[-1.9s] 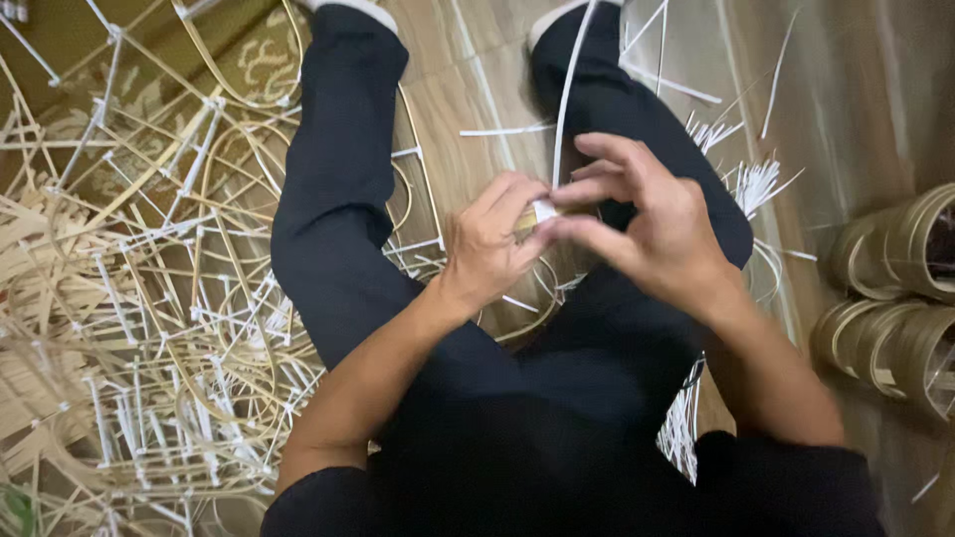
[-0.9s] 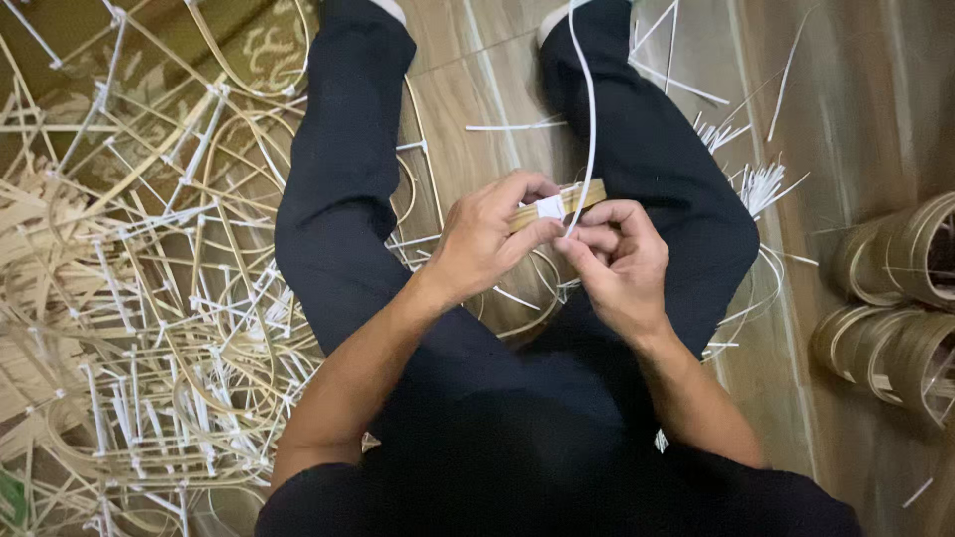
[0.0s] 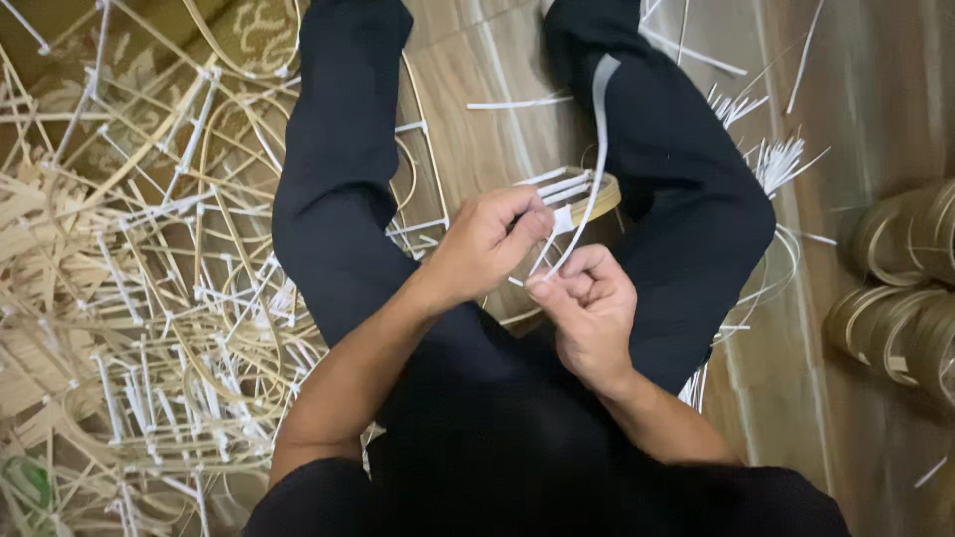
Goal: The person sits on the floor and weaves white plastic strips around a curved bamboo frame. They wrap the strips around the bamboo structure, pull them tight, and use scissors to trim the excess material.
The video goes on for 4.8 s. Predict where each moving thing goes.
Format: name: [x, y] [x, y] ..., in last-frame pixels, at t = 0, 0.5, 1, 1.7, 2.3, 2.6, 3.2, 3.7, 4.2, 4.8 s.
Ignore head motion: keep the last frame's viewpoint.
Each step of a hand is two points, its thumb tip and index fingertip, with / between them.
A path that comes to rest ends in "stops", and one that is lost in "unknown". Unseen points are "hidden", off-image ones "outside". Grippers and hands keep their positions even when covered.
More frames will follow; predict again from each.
curved bamboo frame with white crossbars: [564, 207] [570, 217] [567, 221] [579, 234] [560, 214] [548, 211] [477, 273] [515, 380] [507, 385] [462, 381]
white plastic binding strip: [594, 194] [635, 222] [567, 235] [576, 235] [595, 203] [601, 276] [619, 414] [559, 296] [712, 400] [577, 406]
left hand: [546, 218]/[540, 224] [547, 227]/[551, 217] [551, 249]/[549, 218] [561, 248]/[560, 225] [549, 238]/[542, 213] [548, 223]/[535, 203] [583, 387]/[583, 385] [506, 382]/[479, 371] [504, 385]/[481, 378] [472, 382]/[455, 364]
right hand: [545, 286]/[567, 277] [546, 240]/[561, 226] [536, 265]/[548, 249] [548, 222]/[515, 190] [609, 279]/[623, 232] [668, 306]/[678, 246] [629, 399]/[655, 336] [572, 334]/[572, 307] [630, 428]/[622, 441] [510, 392]/[523, 398]

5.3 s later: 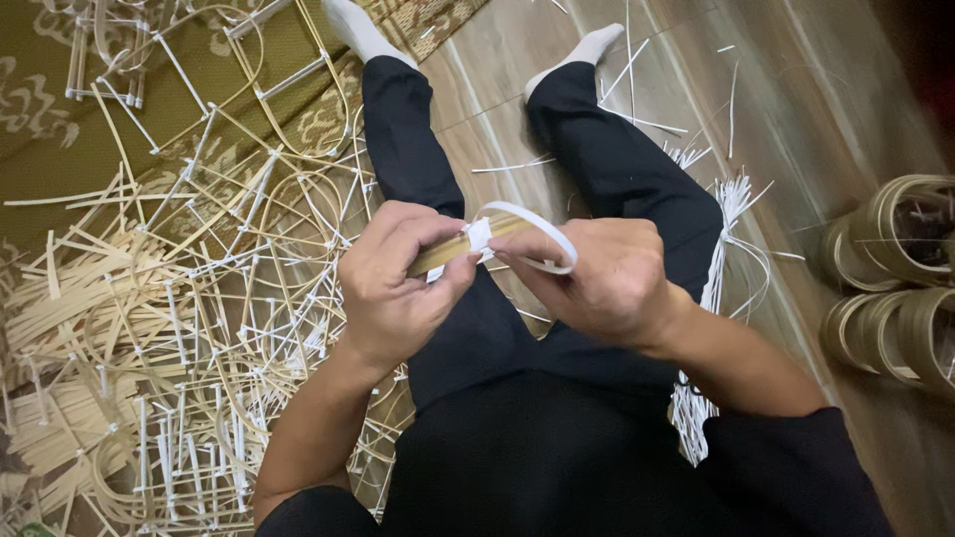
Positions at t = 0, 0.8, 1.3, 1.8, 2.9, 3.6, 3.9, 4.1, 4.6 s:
curved bamboo frame with white crossbars: [470, 240] [471, 236] [473, 234] [475, 240] [469, 241] [467, 245] [457, 253] [457, 256] [478, 268]
white plastic binding strip: [545, 227] [540, 209] [540, 234] [545, 228] [522, 241] [512, 248] [521, 256] [512, 285] [479, 188]
left hand: [467, 251]/[455, 226] [477, 244]/[462, 221] [473, 246]/[458, 221] [478, 250]/[461, 226] [471, 250]/[456, 226] [466, 254]/[454, 229] [468, 258]/[456, 234] [465, 260]/[455, 236] [457, 276]/[451, 257]
right hand: [495, 257]/[502, 242] [499, 246]/[500, 236] [502, 254]/[499, 236] [496, 267]/[522, 248] [485, 250]/[508, 235] [484, 258]/[508, 238] [488, 257]/[516, 196] [492, 241]/[480, 182] [529, 126]/[512, 84]

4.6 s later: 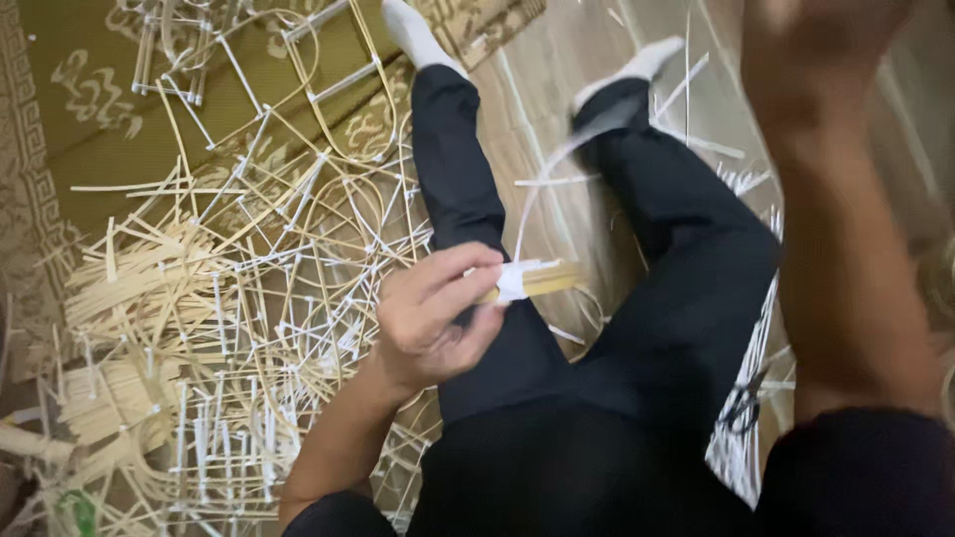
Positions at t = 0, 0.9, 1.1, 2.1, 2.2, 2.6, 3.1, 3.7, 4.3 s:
curved bamboo frame with white crossbars: [522, 280] [488, 249] [493, 248] [494, 232] [495, 237] [494, 243] [490, 240] [482, 252] [503, 288]
white plastic binding strip: [530, 201] [583, 315] [585, 314] [514, 247] [469, 239] [470, 246] [488, 173] [437, 311] [463, 394]
left hand: [499, 287]/[497, 268] [453, 253]/[464, 237] [449, 253]/[467, 228] [495, 232]/[471, 206] [497, 240]/[474, 212] [494, 248]/[470, 218] [490, 246]/[466, 214] [475, 269]/[469, 260] [508, 316]/[511, 304]
right hand: [583, 142]/[570, 100] [547, 306]/[555, 258] [541, 293]/[554, 263] [569, 271]/[559, 252] [569, 255]/[564, 218] [487, 210]/[459, 201] [479, 194]/[479, 142] [496, 303]/[529, 201] [522, 304]/[538, 244]

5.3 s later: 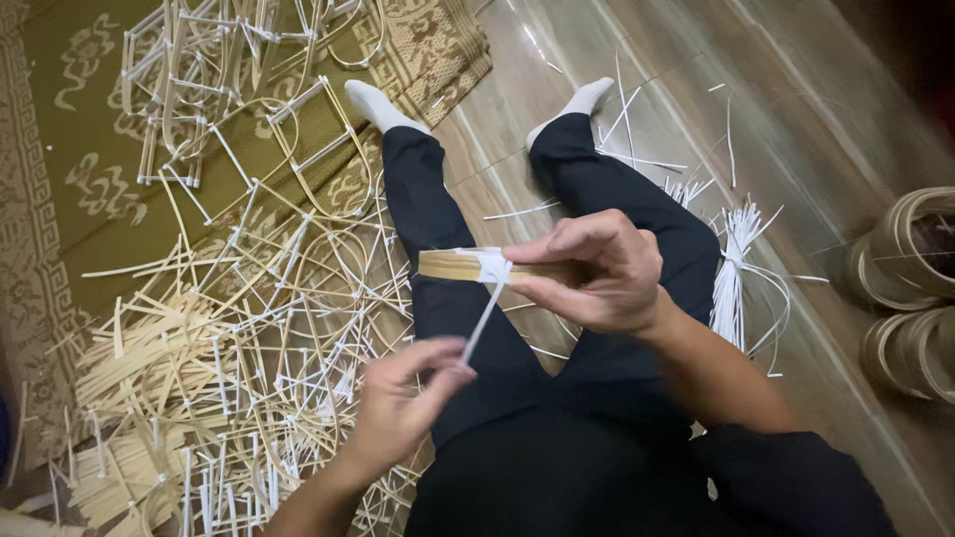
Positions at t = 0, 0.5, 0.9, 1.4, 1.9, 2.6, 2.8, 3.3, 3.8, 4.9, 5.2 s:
curved bamboo frame with white crossbars: [500, 267] [498, 291] [501, 293] [499, 295] [508, 286] [509, 288] [509, 289] [510, 278] [492, 323] [488, 352] [509, 343]
white plastic binding strip: [480, 325] [494, 327] [478, 328] [466, 314] [472, 333] [466, 350] [464, 351] [449, 349] [484, 387] [461, 304] [404, 307]
left hand: [463, 371]/[468, 345] [507, 325]/[486, 328] [484, 338]/[482, 329] [482, 330]/[469, 328] [473, 343]/[466, 339] [465, 354]/[452, 359] [462, 357]/[450, 357] [461, 347]/[460, 345] [469, 326]/[462, 318] [454, 296]/[478, 288] [491, 330]/[492, 321]
right hand: [524, 284]/[552, 239] [520, 314]/[552, 273] [519, 313]/[549, 271] [511, 320]/[532, 280] [484, 328]/[512, 291] [480, 340]/[508, 306] [484, 339]/[505, 296] [472, 335]/[497, 300] [503, 351]/[534, 325] [534, 340]/[550, 330] [537, 329]/[549, 325]

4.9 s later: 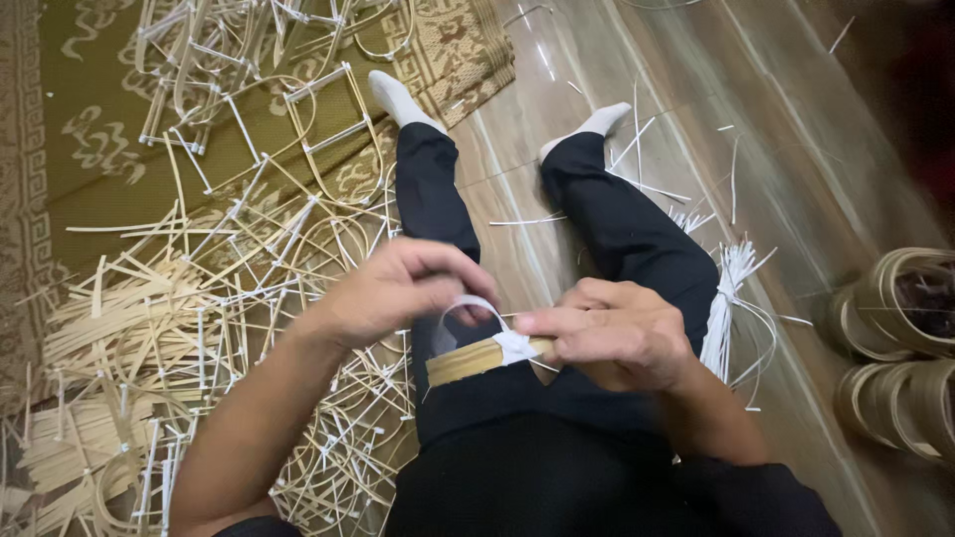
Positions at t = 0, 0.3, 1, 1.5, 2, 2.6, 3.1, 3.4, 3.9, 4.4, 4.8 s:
curved bamboo frame with white crossbars: [504, 351] [524, 344] [505, 296] [508, 276] [492, 289] [482, 293] [317, 259] [210, 382] [358, 449] [446, 488] [416, 480]
white plastic binding strip: [475, 301] [424, 296] [453, 331] [463, 331] [474, 375] [465, 371] [184, 246] [393, 322] [517, 391] [541, 421] [522, 431]
left hand: [470, 292]/[493, 288] [508, 329]/[510, 320] [459, 302]/[474, 277] [457, 294]/[472, 270] [438, 301]/[442, 314] [444, 309]/[437, 287] [120, 237]/[152, 238] [376, 312]/[375, 319] [492, 347]/[499, 328] [524, 379]/[516, 333] [504, 376]/[507, 360]
right hand: [549, 344]/[571, 335] [552, 334]/[567, 331] [531, 268]/[538, 225] [469, 310]/[470, 322] [457, 330]/[460, 359] [444, 321]/[427, 333] [621, 326]/[597, 325] [533, 309]/[522, 298] [500, 351]/[487, 333] [530, 374]/[514, 357] [530, 371]/[517, 360]

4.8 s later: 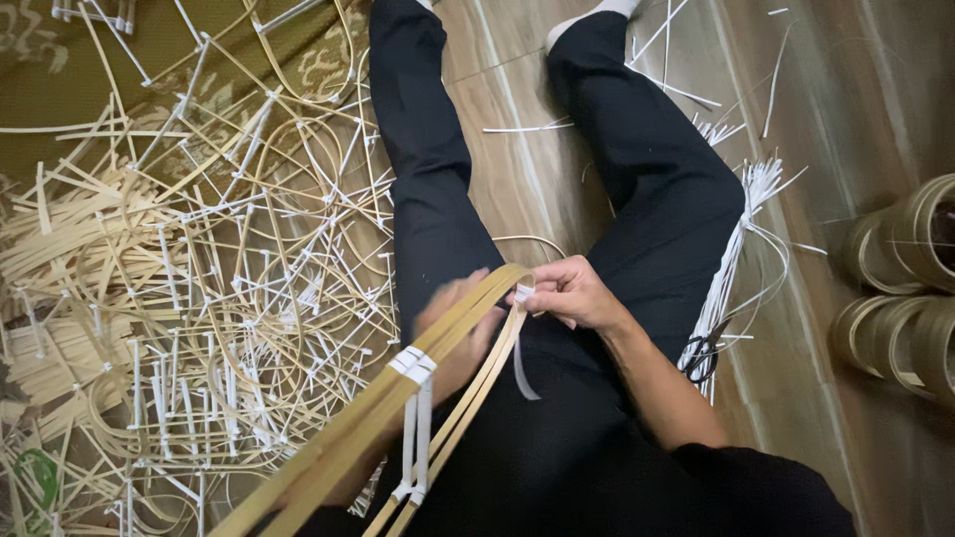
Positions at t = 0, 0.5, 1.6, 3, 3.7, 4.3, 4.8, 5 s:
curved bamboo frame with white crossbars: [410, 418] [386, 430] [393, 459] [399, 459] [404, 462] [372, 454] [396, 431] [415, 421]
white plastic binding strip: [519, 365] [514, 324] [526, 330] [517, 308] [518, 309] [507, 315] [497, 306] [489, 304]
left hand: [501, 316]/[505, 299] [516, 367]/[521, 358] [519, 358]/[519, 348] [512, 338]/[510, 333] [517, 331]/[516, 304] [464, 274]/[456, 274] [465, 287]/[461, 280] [477, 289]/[469, 282]
right hand: [529, 303]/[514, 290] [528, 307]/[513, 292] [530, 313]/[515, 297] [528, 320]/[517, 305] [530, 319]/[517, 304] [516, 319]/[503, 304] [500, 312]/[490, 305] [492, 313]/[485, 310]

